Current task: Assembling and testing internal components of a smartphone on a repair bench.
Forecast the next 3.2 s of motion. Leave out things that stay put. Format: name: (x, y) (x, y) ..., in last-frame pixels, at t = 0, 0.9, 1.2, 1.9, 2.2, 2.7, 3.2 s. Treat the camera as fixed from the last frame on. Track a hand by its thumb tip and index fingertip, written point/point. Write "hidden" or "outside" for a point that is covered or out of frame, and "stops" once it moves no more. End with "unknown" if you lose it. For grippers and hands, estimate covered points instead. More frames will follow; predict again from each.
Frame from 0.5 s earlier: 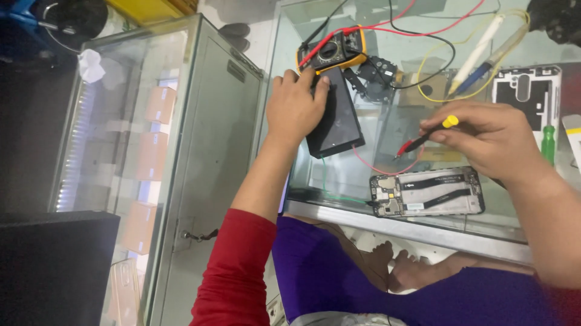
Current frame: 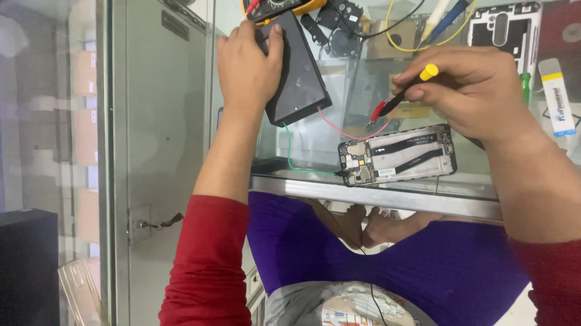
black power supply box: (295, 71) (291, 72) (290, 73) (296, 101) stops
yellow-capped screwdriver with red clip: (402, 93) (394, 104) (393, 102) (387, 109) (387, 111) (394, 105) (393, 104)
left hand: (275, 29)/(260, 39) (253, 47)/(252, 47) (250, 48)/(254, 46) (258, 75)/(264, 61) (260, 78)/(259, 75) (265, 74)/(257, 61) (258, 70)/(260, 81)
right hand: (401, 89)/(401, 80) (395, 98)/(392, 90) (395, 97)/(392, 89) (392, 104)/(384, 98) (391, 111)/(383, 103) (396, 105)/(391, 94) (395, 100)/(392, 93)

